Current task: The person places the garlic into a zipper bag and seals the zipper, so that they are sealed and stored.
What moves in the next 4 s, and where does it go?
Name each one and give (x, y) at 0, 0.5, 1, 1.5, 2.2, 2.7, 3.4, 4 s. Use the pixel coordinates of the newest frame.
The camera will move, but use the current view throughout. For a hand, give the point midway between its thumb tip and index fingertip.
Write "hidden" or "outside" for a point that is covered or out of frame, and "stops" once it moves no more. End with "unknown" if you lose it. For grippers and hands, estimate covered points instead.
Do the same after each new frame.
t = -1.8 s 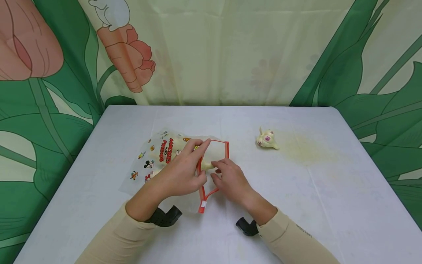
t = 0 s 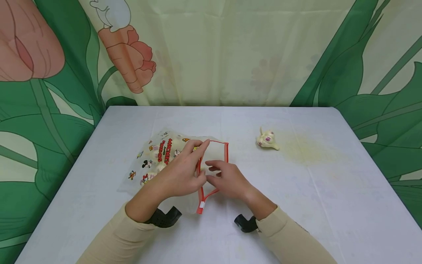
white garlic bulb with purple marks: (267, 139) (267, 139) (267, 139) (267, 139) (266, 143) (259, 150) (234, 162) (219, 166)
right hand: (207, 170) (239, 156) (279, 136) (280, 145) (277, 153) (273, 160) (251, 172) (235, 173)

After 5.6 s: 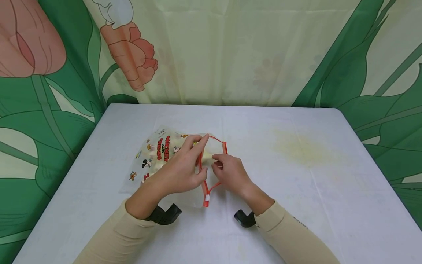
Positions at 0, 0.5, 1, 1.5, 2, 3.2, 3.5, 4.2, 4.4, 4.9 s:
left hand: (209, 152) (209, 153) (209, 153) (210, 154) (211, 155) (206, 152) (206, 154) (213, 210) (212, 213) (210, 210)
right hand: (214, 162) (210, 167) (212, 170) (225, 165) (237, 160) (253, 153) (252, 153) (239, 166) (237, 167) (227, 178)

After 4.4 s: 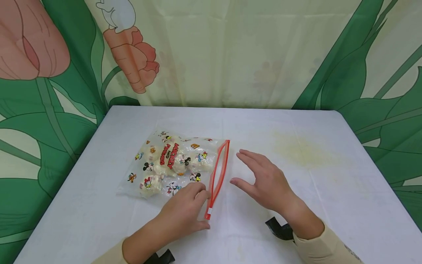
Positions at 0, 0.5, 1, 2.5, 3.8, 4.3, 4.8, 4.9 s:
clear cartoon-print bag with red zipper: (177, 169) (177, 167) (177, 168) (177, 166) (188, 166) stops
left hand: (212, 214) (210, 211) (208, 209) (204, 200) (190, 194) (199, 195) (205, 196) (205, 197)
right hand: (237, 169) (227, 179) (212, 205) (215, 195) (229, 187) (228, 185) (227, 187) (225, 188)

